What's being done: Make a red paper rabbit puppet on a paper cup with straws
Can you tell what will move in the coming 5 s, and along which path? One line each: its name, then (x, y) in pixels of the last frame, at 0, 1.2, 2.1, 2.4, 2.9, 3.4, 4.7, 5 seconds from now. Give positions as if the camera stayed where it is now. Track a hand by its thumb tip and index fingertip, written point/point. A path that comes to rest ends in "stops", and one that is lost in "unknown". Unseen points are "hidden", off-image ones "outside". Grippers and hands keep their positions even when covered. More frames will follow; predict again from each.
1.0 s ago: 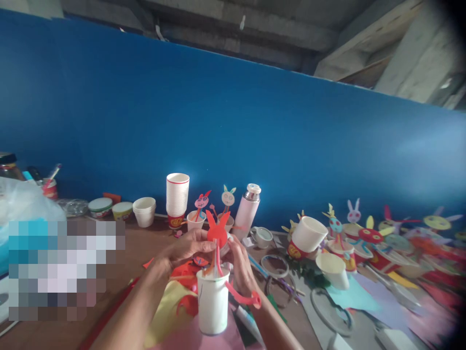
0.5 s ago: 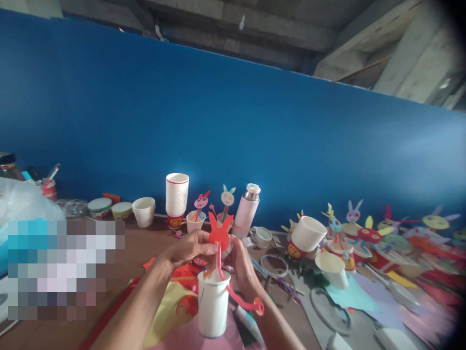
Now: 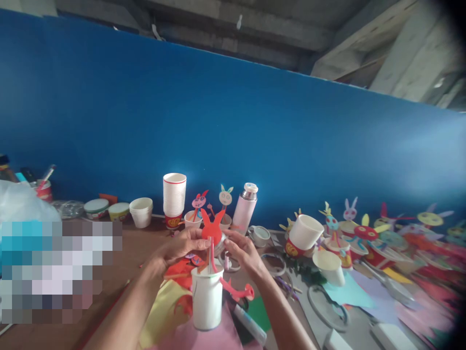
small roll of tape: (227, 261) (227, 260) (227, 259) (226, 261) (227, 262) (222, 249) (227, 260) (226, 259)
right hand: (227, 240)/(220, 232) (233, 242)/(223, 239) (228, 248)/(223, 240) (228, 250)/(224, 242) (231, 246)/(226, 245) (229, 242)/(220, 235) (229, 238)/(223, 232) (224, 242)/(223, 233)

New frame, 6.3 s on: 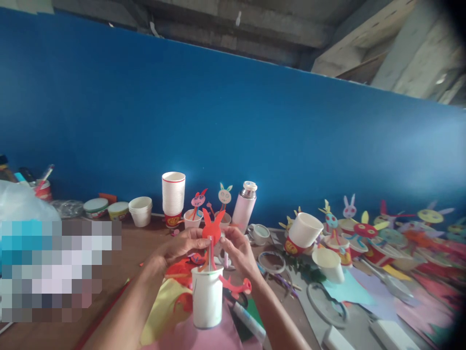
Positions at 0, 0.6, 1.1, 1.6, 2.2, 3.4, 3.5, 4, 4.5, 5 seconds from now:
small roll of tape: (226, 258) (223, 236) (227, 256) (223, 237) (226, 256) (226, 253) (226, 252) (225, 248) (225, 251) (224, 254)
left hand: (213, 242)/(219, 243) (211, 242)/(218, 241) (214, 243)/(221, 243) (212, 242)/(218, 243) (214, 243)/(223, 242) (212, 240)/(217, 241) (211, 239)/(216, 244) (214, 242)/(218, 245) (215, 244)/(217, 249) (216, 247)/(217, 252)
right hand: (223, 238)/(221, 233) (220, 244)/(225, 229) (229, 235)/(227, 236) (220, 244)/(221, 232) (228, 237)/(225, 234) (231, 231)/(226, 231) (228, 236)/(224, 231) (223, 252)/(220, 238) (229, 247)/(221, 241) (232, 245)/(224, 242)

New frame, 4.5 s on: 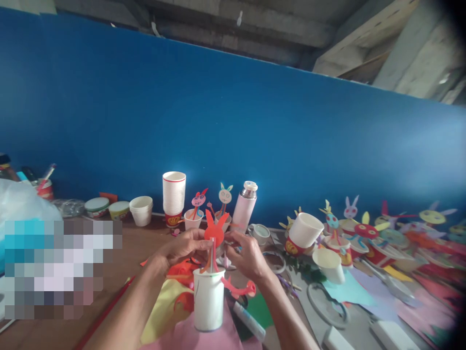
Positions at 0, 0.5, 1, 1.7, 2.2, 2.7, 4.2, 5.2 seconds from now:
paper cup puppet with red rabbit head and straws: (209, 286) (209, 289) (208, 291) (207, 292) (204, 294) (204, 295) (204, 295) (200, 291)
right hand: (229, 246)/(221, 240) (232, 245)/(224, 242) (230, 251)/(225, 241) (231, 251)/(225, 248) (234, 255)/(227, 250) (231, 257)/(227, 252) (224, 255)/(223, 256) (230, 253)/(226, 247)

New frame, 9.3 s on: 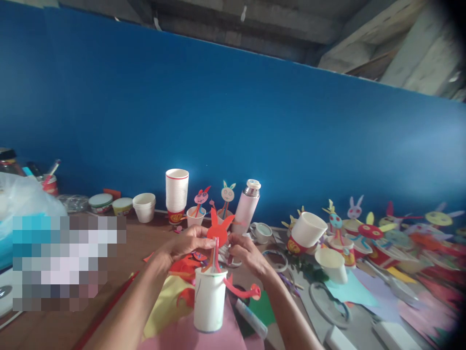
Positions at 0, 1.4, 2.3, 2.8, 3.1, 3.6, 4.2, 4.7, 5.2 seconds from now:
paper cup puppet with red rabbit head and straws: (210, 287) (213, 282) (214, 279) (214, 279) (214, 276) (214, 275) (209, 271) (209, 272) (200, 261)
left hand: (219, 245)/(222, 246) (219, 241)/(219, 245) (219, 239)/(219, 243) (219, 239)/(221, 243) (218, 237)/(218, 241) (217, 237)/(217, 240) (211, 231)/(215, 233) (213, 234)/(216, 235) (205, 226)/(207, 224)
right hand: (233, 251)/(225, 251) (231, 251)/(224, 248) (229, 255)/(224, 247) (229, 251)/(224, 247) (230, 252)/(223, 246) (230, 251)/(223, 245) (229, 243)/(223, 241) (229, 244)/(221, 246) (237, 232)/(234, 234)

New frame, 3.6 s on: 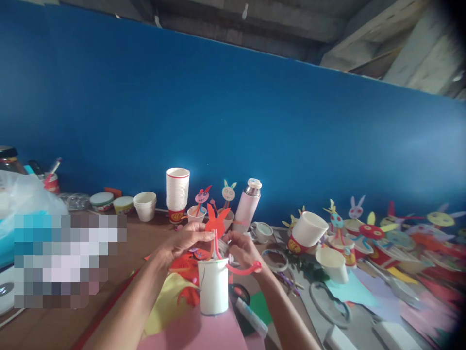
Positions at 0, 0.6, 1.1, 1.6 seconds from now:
paper cup puppet with red rabbit head and straws: (214, 274) (210, 270) (210, 270) (200, 260)
left hand: (218, 236)/(218, 239) (212, 230)/(216, 232) (214, 233)/(216, 234) (206, 225)/(208, 223)
right hand: (230, 250)/(223, 244) (230, 242)/(223, 241) (229, 243)/(222, 245) (238, 231)/(234, 233)

